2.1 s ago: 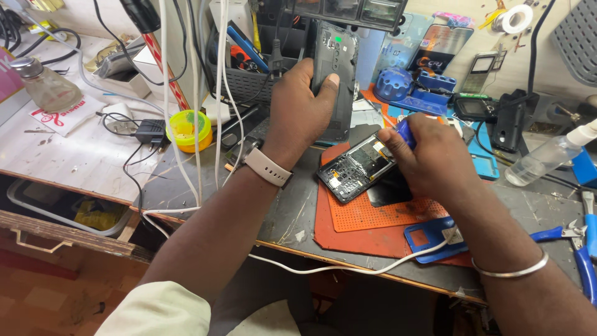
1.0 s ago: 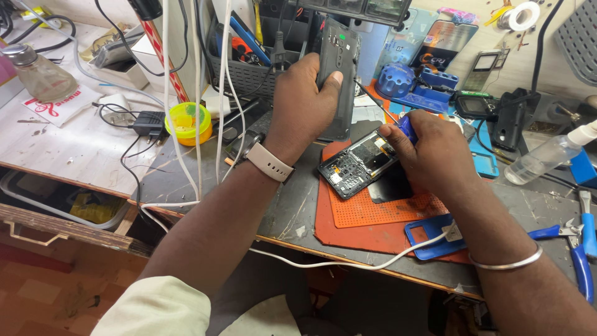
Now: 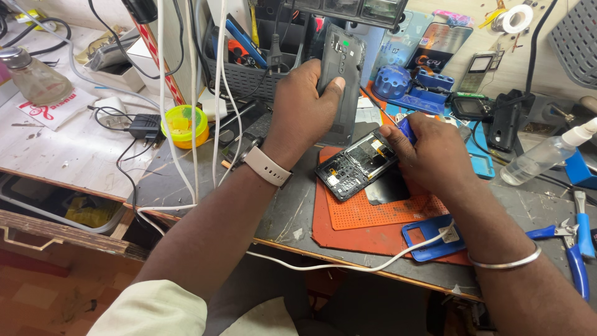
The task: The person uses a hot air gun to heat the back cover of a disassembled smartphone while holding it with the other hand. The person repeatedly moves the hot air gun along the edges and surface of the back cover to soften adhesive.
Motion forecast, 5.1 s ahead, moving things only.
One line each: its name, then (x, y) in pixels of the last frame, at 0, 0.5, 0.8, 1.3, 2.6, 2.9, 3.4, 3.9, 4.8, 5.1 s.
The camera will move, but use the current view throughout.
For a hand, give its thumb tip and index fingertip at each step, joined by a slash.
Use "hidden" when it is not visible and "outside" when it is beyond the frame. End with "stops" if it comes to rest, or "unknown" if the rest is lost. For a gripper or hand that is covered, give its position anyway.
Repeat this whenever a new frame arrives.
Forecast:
dark grey phone back cover: (340, 86) (337, 84) (338, 86) (340, 85) (348, 92) (351, 94) (351, 93) (353, 90) (351, 93) (355, 89)
blue-handled corded tool with a metal tip: (406, 129) (405, 129) (404, 130) (406, 129) (407, 124) (409, 123) (410, 124) (424, 117) (411, 125) (424, 117)
left hand: (341, 80)/(336, 85) (339, 78)/(326, 90) (340, 79)/(331, 88) (342, 79)/(333, 88) (350, 87)/(344, 90) (352, 88)/(348, 89) (351, 87)/(347, 90) (354, 87)/(349, 90) (352, 88)/(348, 90) (355, 87)/(352, 88)
right hand: (383, 129)/(412, 141) (381, 130)/(408, 139) (380, 130)/(407, 138) (385, 127)/(414, 141) (386, 123)/(411, 139) (386, 121)/(411, 136) (386, 122)/(411, 136) (406, 108)/(426, 132) (388, 121)/(413, 137) (406, 108)/(425, 135)

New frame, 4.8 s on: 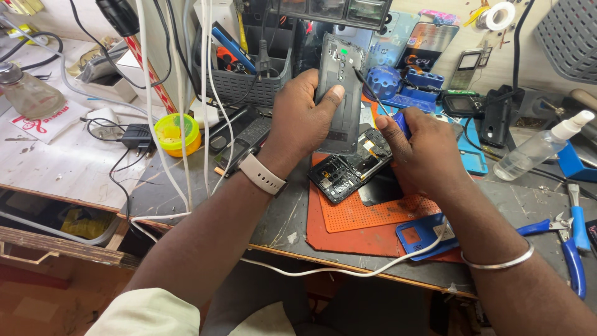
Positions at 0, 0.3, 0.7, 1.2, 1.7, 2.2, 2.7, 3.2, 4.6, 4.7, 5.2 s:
dark grey phone back cover: (340, 94) (344, 90) (334, 85) (337, 85) (299, 79) (327, 89) (332, 88) (336, 92) (344, 99) stops
blue-handled corded tool with a metal tip: (401, 124) (414, 116) (396, 125) (390, 133) (397, 129) (391, 131) (398, 126) (398, 126) (400, 122) stops
left hand: (340, 89)/(337, 91) (343, 88)/(341, 90) (334, 82)/(326, 89) (339, 97)/(346, 68) (290, 46)/(288, 75) (320, 66)/(316, 77) (336, 93)/(323, 91) (340, 96)/(330, 90) (346, 101)/(337, 93) stops
right hand: (378, 121)/(404, 136) (396, 107)/(416, 134) (378, 121)/(399, 135) (364, 140)/(395, 141) (368, 138)/(403, 131) (364, 138)/(400, 138) (372, 127)/(404, 137) (372, 125)/(403, 141) stops

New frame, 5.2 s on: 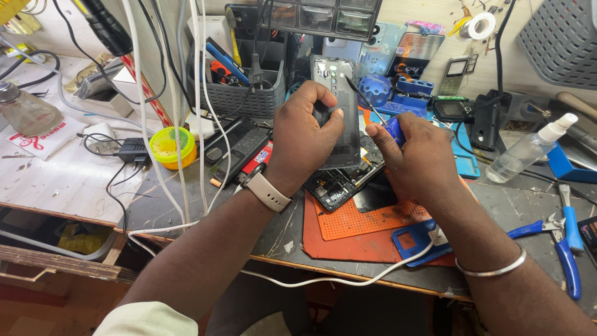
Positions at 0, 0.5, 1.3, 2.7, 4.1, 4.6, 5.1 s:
left hand: (340, 112)/(331, 103) (342, 112)/(331, 103) (323, 114)/(323, 96) (319, 114)/(318, 95) (336, 115)/(334, 101) (336, 117)/(334, 102) (339, 119)/(336, 106)

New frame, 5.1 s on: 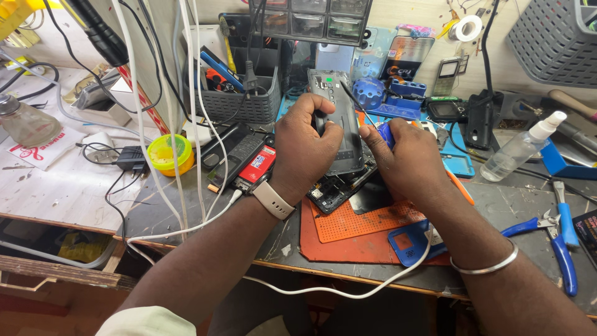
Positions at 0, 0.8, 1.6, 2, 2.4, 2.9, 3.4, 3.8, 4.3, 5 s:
dark grey phone back cover: (339, 120) (322, 103) (325, 103) (327, 105) (328, 105) (327, 105) (327, 104) (326, 104) (323, 101) (310, 91)
blue-handled corded tool with a metal tip: (385, 134) (405, 121) (384, 133) (384, 133) (384, 132) (383, 133) (385, 130) (386, 130) (373, 144) (378, 141)
left hand: (332, 124)/(329, 111) (316, 117)/(311, 95) (310, 119)/(315, 99) (313, 120)/(317, 98) (315, 120)/(317, 96) (315, 120)/(317, 96) (314, 118)/(315, 95) (315, 119)/(317, 97) (317, 93)/(313, 100) (318, 92)/(308, 107)
right hand: (360, 131)/(388, 151) (391, 117)/(407, 137) (366, 132)/(388, 146) (367, 130)/(387, 147) (367, 130)/(387, 144) (367, 130)/(387, 148) (371, 129)/(389, 149) (369, 128)/(390, 143) (353, 148)/(375, 153) (357, 144)/(385, 151)

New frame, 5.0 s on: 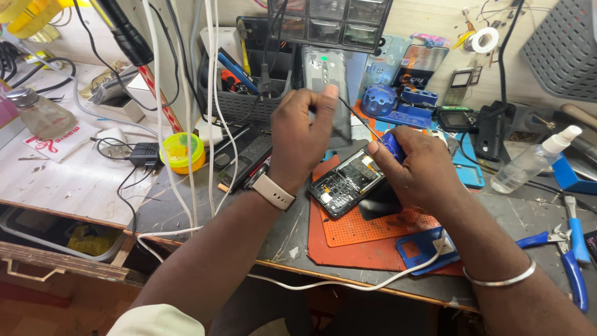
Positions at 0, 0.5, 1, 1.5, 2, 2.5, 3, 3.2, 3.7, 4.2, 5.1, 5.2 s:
dark grey phone back cover: (326, 93) (290, 67) (339, 92) (323, 88) (300, 84) (349, 90) (333, 86) (310, 74) (336, 86) (298, 76) (335, 89) (333, 89)
blue-handled corded tool with a metal tip: (391, 147) (386, 152) (385, 150) (377, 150) (389, 147) (384, 147) (378, 149) (382, 149) (376, 152) (382, 157) (373, 151) (372, 152)
left hand: (335, 95)/(323, 110) (281, 63)/(280, 80) (343, 106)/(336, 107) (326, 95)/(318, 107) (285, 71)/(293, 107) (346, 102)/(343, 109) (336, 96)/(333, 103) (310, 75)/(313, 94) (334, 97)/(332, 105) (285, 72)/(291, 95) (334, 97)/(330, 111) (334, 95)/(329, 109)
right hand: (370, 148)/(397, 157) (366, 156)/(390, 163) (366, 152)/(390, 154) (358, 153)/(384, 159) (369, 147)/(397, 155) (365, 149)/(388, 155) (359, 152)/(385, 158) (364, 151)/(387, 160) (357, 152)/(383, 163) (362, 155)/(386, 165) (355, 152)/(381, 156) (354, 153)/(381, 156)

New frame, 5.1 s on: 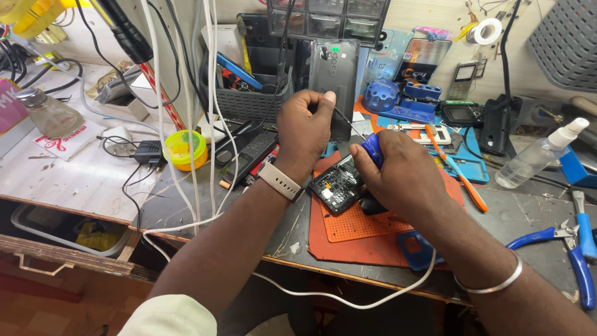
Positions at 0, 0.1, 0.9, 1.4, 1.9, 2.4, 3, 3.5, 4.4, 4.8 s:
dark grey phone back cover: (333, 87) (332, 87) (315, 84) (341, 97) (340, 98) (342, 96) (339, 100) (339, 99) (338, 113) (337, 113)
blue-handled corded tool with a metal tip: (372, 148) (371, 149) (398, 136) (401, 138) (401, 138) (406, 137) (402, 138) (402, 138) (400, 143) (400, 142)
left hand: (332, 95)/(329, 109) (333, 92)/(328, 107) (317, 94)/(305, 107) (341, 110)/(327, 118) (341, 109)/(330, 119) (339, 108)/(328, 118) (339, 111)/(326, 120) (339, 111)/(327, 119) (339, 118)/(326, 128) (342, 118)/(325, 129)
right hand: (354, 150)/(380, 153) (353, 150)/(380, 153) (377, 132)/(406, 146) (380, 129)/(407, 146) (380, 131)/(405, 150) (384, 127)/(410, 149) (381, 131)/(407, 153) (381, 130)/(407, 152) (380, 137)/(407, 157) (381, 136)/(407, 157)

